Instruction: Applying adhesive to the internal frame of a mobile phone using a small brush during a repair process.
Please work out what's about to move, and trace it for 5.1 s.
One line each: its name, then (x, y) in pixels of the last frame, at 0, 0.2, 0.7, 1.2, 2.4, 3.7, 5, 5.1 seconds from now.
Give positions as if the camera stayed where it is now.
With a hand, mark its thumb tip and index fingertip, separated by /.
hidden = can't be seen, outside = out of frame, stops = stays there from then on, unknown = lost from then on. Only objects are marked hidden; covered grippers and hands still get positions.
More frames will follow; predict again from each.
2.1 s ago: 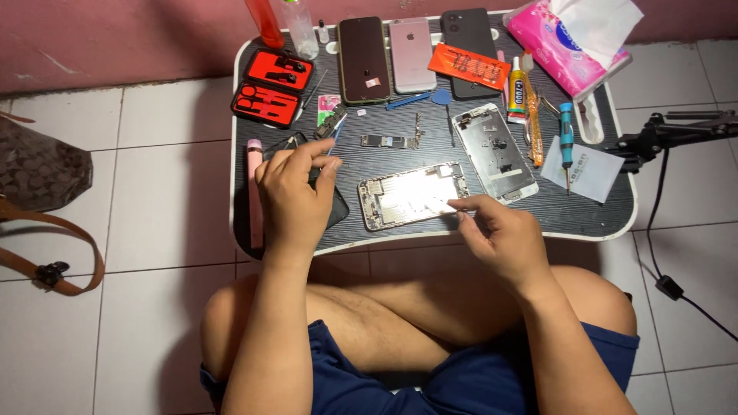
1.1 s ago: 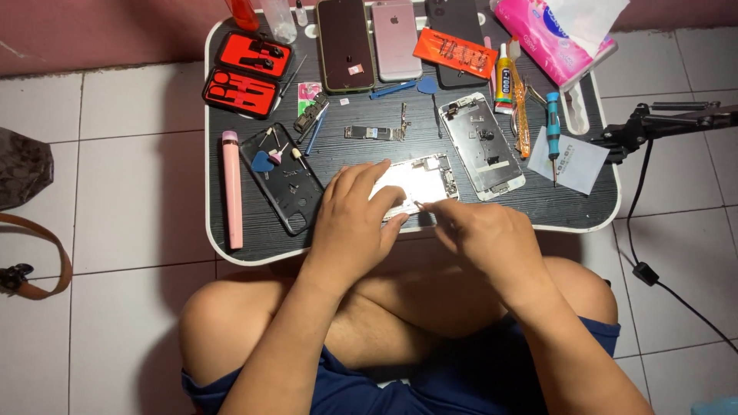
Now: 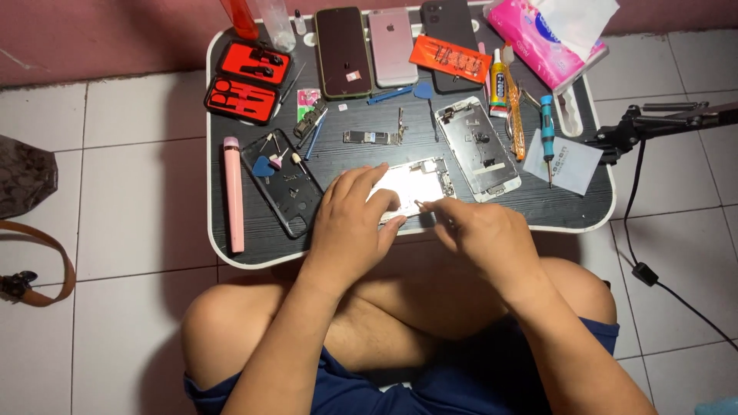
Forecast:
thin metal hand tool: (426, 209) (422, 205) (421, 208) (420, 208) (422, 209) (455, 193) stops
left hand: (401, 219)/(391, 207) (402, 218)/(390, 204) (401, 221)/(387, 206) (402, 221)/(389, 205) (402, 217)/(394, 200) (403, 211)/(407, 199) (396, 194)/(390, 183) (370, 178)/(369, 180)
right hand: (442, 226)/(435, 211) (437, 220)/(429, 206) (436, 226)/(427, 212) (435, 229)/(426, 213) (434, 233)/(429, 212) (458, 199)/(445, 188) (462, 195)/(447, 182) (461, 194)/(447, 184)

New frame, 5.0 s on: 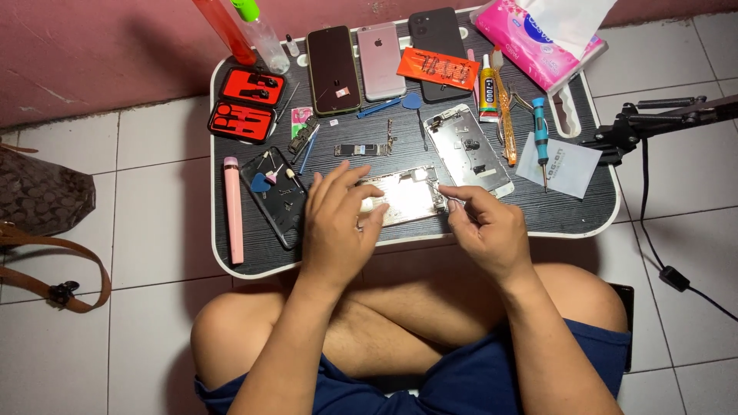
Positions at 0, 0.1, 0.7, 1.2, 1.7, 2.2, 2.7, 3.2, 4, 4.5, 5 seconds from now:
thin metal hand tool: (449, 197) (449, 198) (452, 195) (445, 195) (445, 196) (444, 193) (442, 194) (442, 197) (408, 224) stops
left hand: (387, 206)/(381, 195) (362, 190)/(360, 192) (362, 184)/(331, 199) (413, 218)/(409, 203) (407, 207)/(418, 211) (320, 177)/(321, 169) (419, 232)/(417, 215) (347, 183)/(345, 188) (381, 233)/(372, 201) (380, 230)/(378, 217) (381, 231)/(380, 220)
right hand: (453, 204)/(437, 192) (452, 203)/(438, 193) (455, 201)/(443, 191) (448, 202)/(444, 200) (447, 203)/(443, 200) (449, 204)/(443, 195) (447, 206)/(441, 195) (447, 208)/(439, 196) (427, 237)/(430, 237) (429, 234)/(426, 233) (432, 236)/(417, 230)

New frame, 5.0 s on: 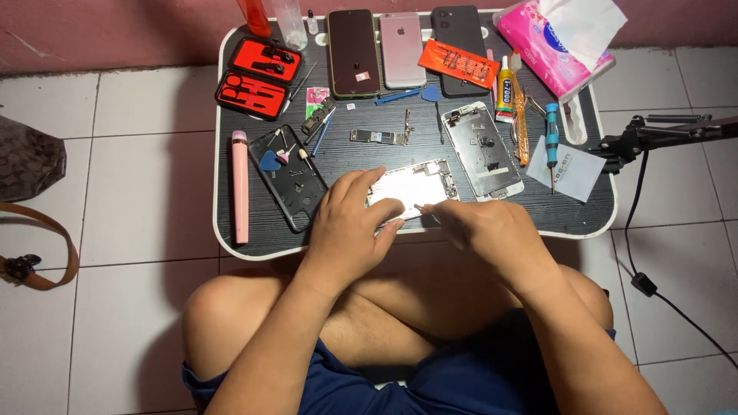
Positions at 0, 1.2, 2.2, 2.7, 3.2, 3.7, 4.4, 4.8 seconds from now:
thin metal hand tool: (427, 211) (453, 197) (471, 198) stops
left hand: (400, 221)/(399, 209) (397, 217)/(410, 208) (399, 217)/(408, 206) (398, 216)/(409, 207) (396, 215)/(412, 207) (393, 216)/(413, 209) (394, 216)/(406, 215) (395, 218)/(417, 206)
right hand: (451, 229)/(436, 222) (465, 210)/(452, 197) (471, 205)/(459, 192) (472, 203)/(462, 190) stops

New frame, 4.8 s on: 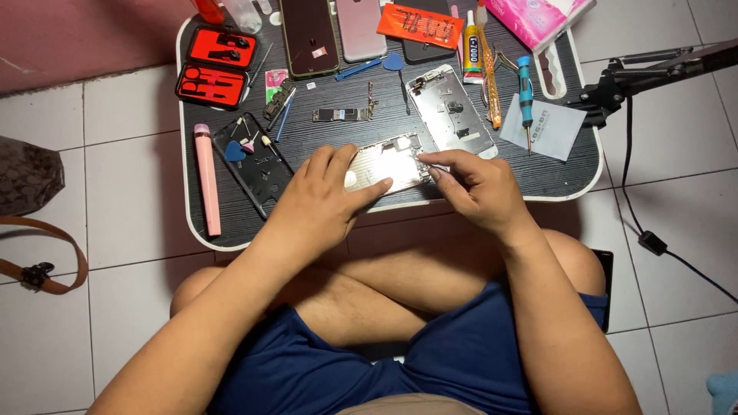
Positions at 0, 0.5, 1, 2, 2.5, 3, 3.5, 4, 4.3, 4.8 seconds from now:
thin metal hand tool: (435, 165) (429, 168) (393, 193) (380, 188) (387, 187) (390, 188) (389, 186) (385, 181) (388, 185) (391, 185)
left hand: (360, 196)/(381, 181) (340, 175)/(332, 173) (290, 146)/(284, 150) (367, 195)/(346, 129) (363, 198)/(351, 144) (359, 200)/(349, 144) (362, 197)/(358, 171) (361, 194)/(356, 182) (363, 197)/(347, 181) (364, 198)/(344, 180)
right hand: (436, 172)/(423, 158) (431, 176)/(417, 162) (408, 206)/(399, 193) (404, 204)/(396, 196) (403, 204)/(398, 195) (409, 207)/(399, 192) (412, 205)/(398, 191) (403, 193)/(392, 187) (410, 204)/(400, 195) (415, 206)/(410, 201)

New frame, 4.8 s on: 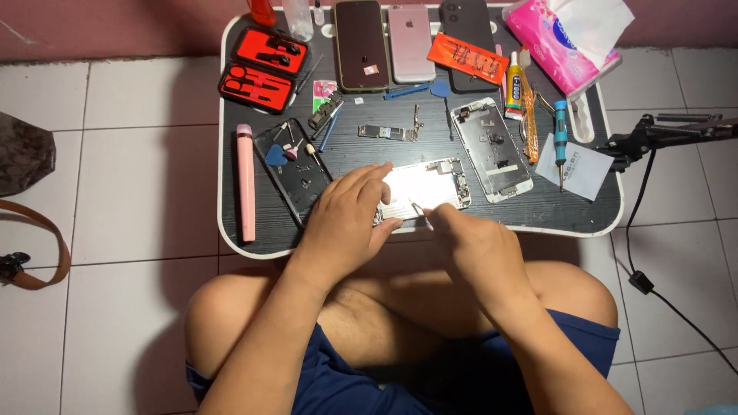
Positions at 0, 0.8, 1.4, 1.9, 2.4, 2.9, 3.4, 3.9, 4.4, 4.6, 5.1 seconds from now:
left hand: (398, 222)/(383, 202) (395, 221)/(382, 199) (397, 221)/(383, 197) (396, 222)/(388, 188) (395, 224)/(392, 194) (399, 222)/(399, 203) (401, 223)/(397, 199) (401, 223)/(402, 197) (401, 223)/(402, 196) (400, 219)/(406, 192) (400, 223)/(397, 185)
right hand: (446, 234)/(440, 229) (439, 238)/(439, 225) (437, 236)/(438, 227) (429, 234)/(432, 229) (441, 234)/(439, 227) (436, 223)/(440, 218) (429, 232)/(427, 219) (438, 226)/(437, 220) (446, 235)/(445, 228) (432, 226)/(431, 219) (429, 238)/(425, 220)

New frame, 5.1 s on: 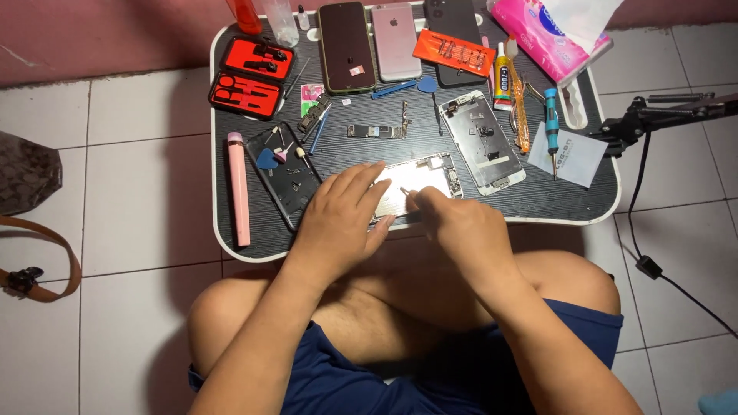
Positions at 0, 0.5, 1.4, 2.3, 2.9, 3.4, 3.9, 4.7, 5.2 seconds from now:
thin metal hand tool: (411, 195) (434, 193) (447, 190) (446, 186) (451, 184) (426, 211) (420, 207) (448, 185) (441, 187)
left hand: (393, 216)/(388, 179) (392, 211)/(399, 188) (397, 215)/(389, 196) (382, 191)/(367, 190) (325, 159)/(326, 157) (402, 213)/(393, 178) (400, 214)/(392, 182) (396, 213)/(396, 182) (401, 212)/(407, 204)
right hand: (424, 230)/(420, 212) (443, 207)/(444, 198) (445, 191)/(439, 182) (443, 191)/(439, 179) (450, 188)/(445, 178) (442, 225)/(437, 214) (436, 225)/(440, 220) (454, 196)/(450, 185) (443, 200)/(448, 173)

